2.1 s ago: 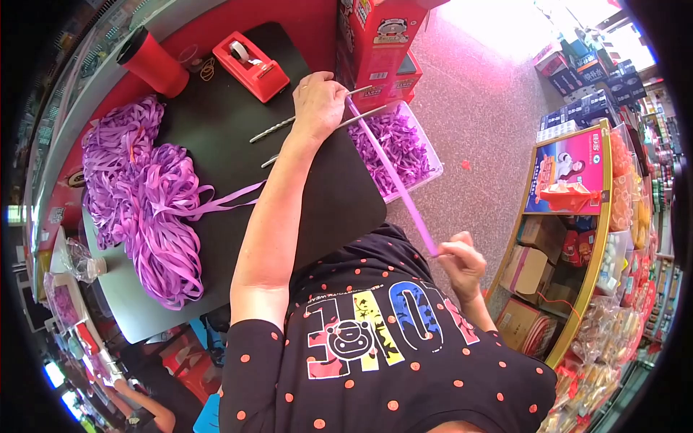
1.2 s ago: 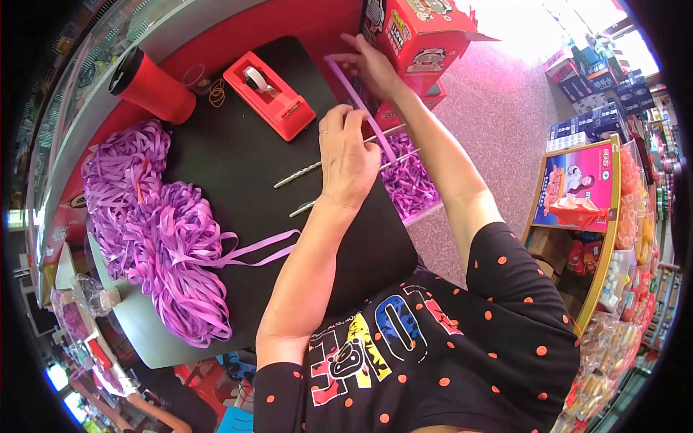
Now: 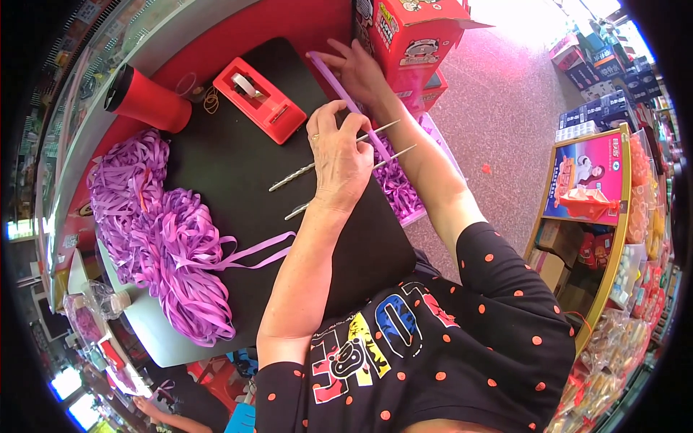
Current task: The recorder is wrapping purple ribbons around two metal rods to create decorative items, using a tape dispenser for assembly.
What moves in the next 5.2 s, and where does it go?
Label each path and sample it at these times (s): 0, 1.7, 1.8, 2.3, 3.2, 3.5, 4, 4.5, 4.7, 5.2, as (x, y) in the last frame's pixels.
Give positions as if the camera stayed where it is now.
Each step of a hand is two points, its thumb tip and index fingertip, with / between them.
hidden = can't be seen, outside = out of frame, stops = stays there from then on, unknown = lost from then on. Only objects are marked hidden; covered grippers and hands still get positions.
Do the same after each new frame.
purple ribbon loop: (352, 105) (387, 140) (374, 121) (380, 144) stops
piece of clear tape: hidden hidden hidden hidden hidden hidden hidden (264, 89) (263, 88) (280, 94)
left hand: (357, 145)/(362, 124) (358, 140)/(362, 131) (359, 142)/(362, 134) (361, 142)/(362, 134) (398, 170)/(421, 169) (367, 160)/(407, 151) (357, 165)/(394, 155) unknown
right hand: (355, 39)/(326, 41) (473, 103)/(423, 71) (428, 67)/(387, 47) (396, 119)/(378, 110) (414, 151)/(404, 150) (411, 155)/(404, 147) (404, 116)/(390, 109) (270, 85)/(282, 91) (268, 87)/(282, 90) (290, 94)/(299, 97)

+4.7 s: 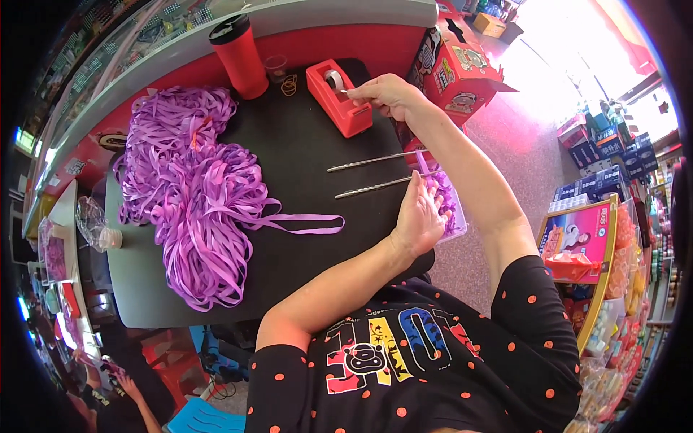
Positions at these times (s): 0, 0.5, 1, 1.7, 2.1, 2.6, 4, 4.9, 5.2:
piece of clear tape: (342, 92) (358, 100) (367, 114) (437, 187) (439, 191) (443, 196) (428, 158) hidden hidden
right hand: (348, 92)/(355, 99) (368, 102)/(371, 108) (370, 119)/(374, 117) (446, 192)/(440, 186) (446, 195)/(438, 184) (453, 198)/(449, 196) (433, 156)/(422, 160) (420, 172)/(412, 177) (426, 166)/(421, 170)

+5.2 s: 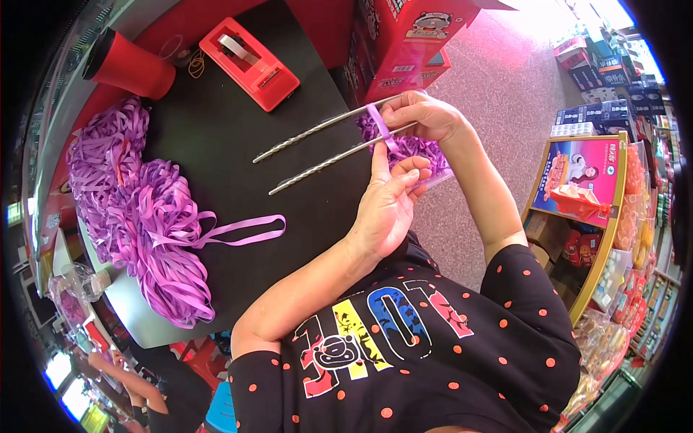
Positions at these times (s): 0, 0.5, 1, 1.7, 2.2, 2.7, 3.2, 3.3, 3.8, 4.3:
purple ribbon loop: (380, 124) (380, 124) (380, 123) (378, 122) (378, 120) (380, 118) (390, 112) (397, 97) hidden hidden
left hand: (416, 173)/(390, 134) (416, 189)/(392, 130) (407, 184)/(391, 133) (410, 183)/(393, 134) (410, 179)/(394, 132) (408, 178)/(391, 132) (414, 195)/(400, 145) (377, 228)/(384, 171) (143, 251)/(135, 243) (147, 229)/(143, 224)
right hand: (389, 117)/(385, 122) (408, 106)/(396, 116) (377, 125)/(368, 130) (404, 116)/(401, 107) (400, 122)/(391, 116) (415, 121)/(390, 116) (384, 102)/(381, 97) (399, 93)/(395, 91) (443, 114)/(442, 103) (455, 152)/(450, 143)

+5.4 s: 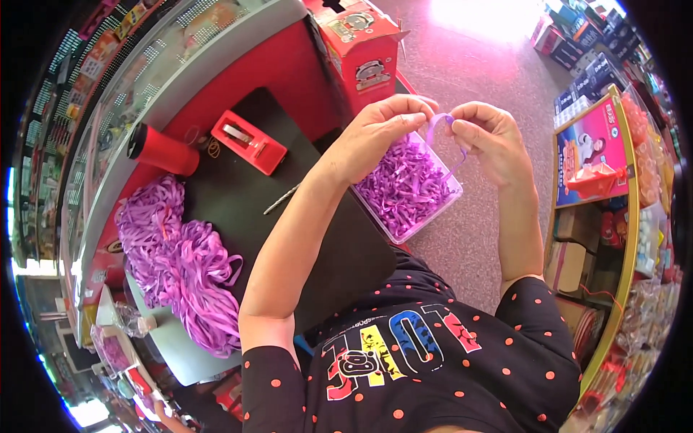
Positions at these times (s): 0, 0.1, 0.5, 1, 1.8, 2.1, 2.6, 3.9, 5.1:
purple ribbon loop: (439, 121) (444, 119) (413, 137) (348, 153) (350, 160) (351, 168) (350, 170) (364, 185) (387, 206)
left hand: (423, 118)/(433, 118) (422, 112)/(434, 115) (404, 114)/(406, 120) (343, 142)/(338, 141) (334, 138)/(335, 130) (342, 154)/(340, 150) (343, 155)/(342, 152) unknown
right hand: (456, 125)/(448, 117) (458, 122)/(450, 115) (418, 126)/(413, 126) (355, 158)/(349, 160) (359, 157)/(357, 160) (356, 161)/(352, 164) (347, 162)/(342, 154) (372, 192)/(381, 188) (434, 268)/(435, 263)

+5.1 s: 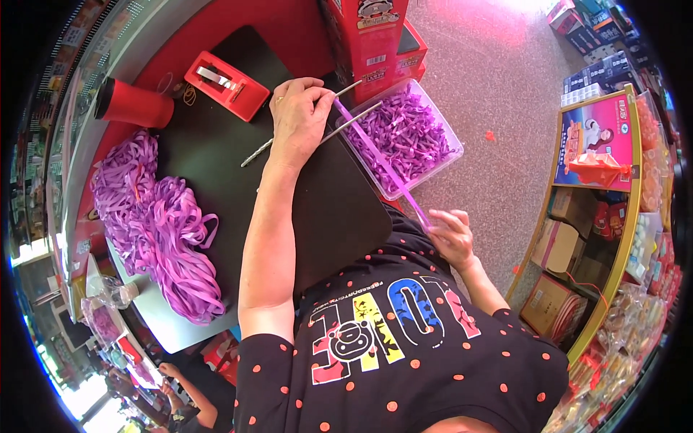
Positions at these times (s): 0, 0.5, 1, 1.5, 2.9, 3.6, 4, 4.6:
purple ribbon loop: (381, 160) (388, 169) (394, 130) (317, 61) (373, 143) (333, 84) (343, 99) (347, 118)
right hand: (428, 232)/(430, 227) (437, 252)/(437, 240) (500, 196)/(495, 121) outside (436, 198)/(420, 173) (356, 17)/(322, 13) (349, 49)/(335, 46) (376, 132)/(368, 123)

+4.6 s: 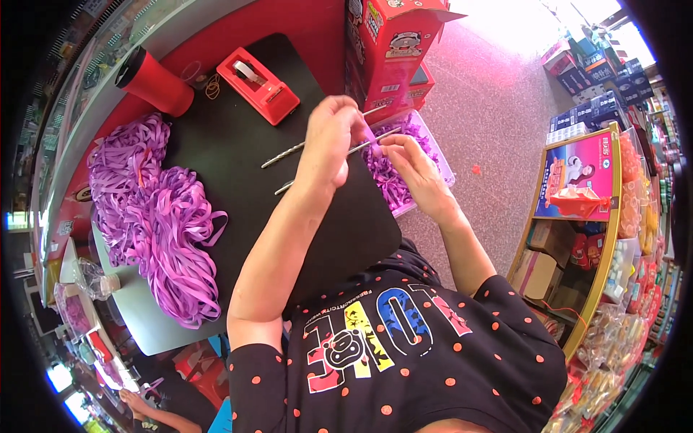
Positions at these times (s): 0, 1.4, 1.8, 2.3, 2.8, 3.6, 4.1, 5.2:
piece of clear tape: hidden (268, 76) (270, 72) (288, 90) (306, 90) (400, 154) (406, 160) (368, 128)
left hand: (355, 117)/(359, 109) (368, 140)/(390, 137) unknown
right hand: (393, 152)/(385, 144) (273, 70)/(282, 78) (275, 68)/(281, 72) (295, 89)/(300, 92) (309, 91)/(314, 84) (412, 156)/(409, 155) (419, 159)/(413, 157) (372, 130)/(379, 124)

